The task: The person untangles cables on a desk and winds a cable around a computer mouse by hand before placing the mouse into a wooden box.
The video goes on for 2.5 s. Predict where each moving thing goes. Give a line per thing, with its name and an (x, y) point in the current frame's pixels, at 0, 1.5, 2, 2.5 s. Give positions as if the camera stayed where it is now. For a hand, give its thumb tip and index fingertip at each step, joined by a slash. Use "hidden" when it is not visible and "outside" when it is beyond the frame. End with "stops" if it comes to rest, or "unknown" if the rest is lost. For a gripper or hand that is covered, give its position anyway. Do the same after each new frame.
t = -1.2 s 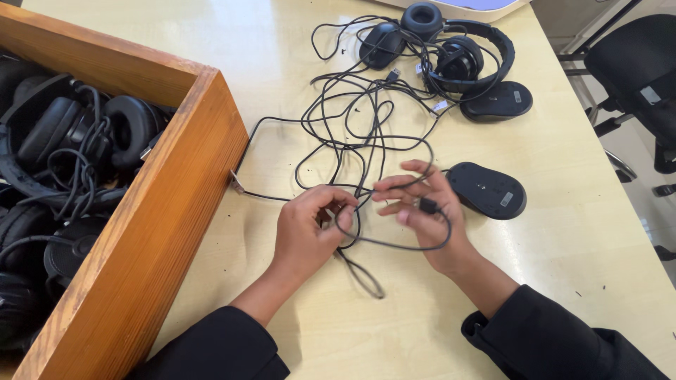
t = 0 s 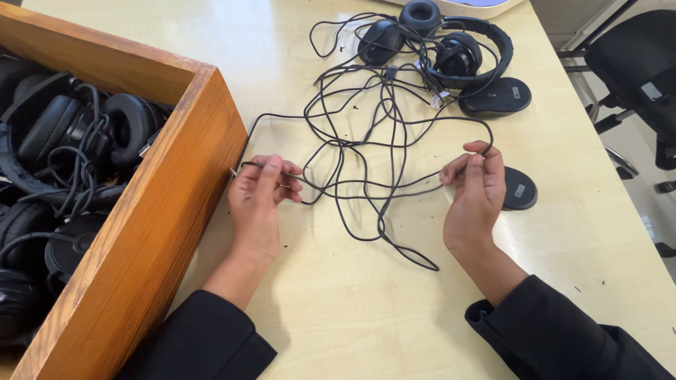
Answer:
tangled black cables: (370, 179) (365, 179) (365, 172) (366, 161)
left hand: (274, 159)/(285, 168) (331, 182)/(300, 147) (328, 195)/(332, 185) (339, 198)/(345, 182)
right hand: (474, 155)/(466, 149) (388, 219)/(398, 215) (445, 185)/(442, 202) (506, 231)/(505, 274)

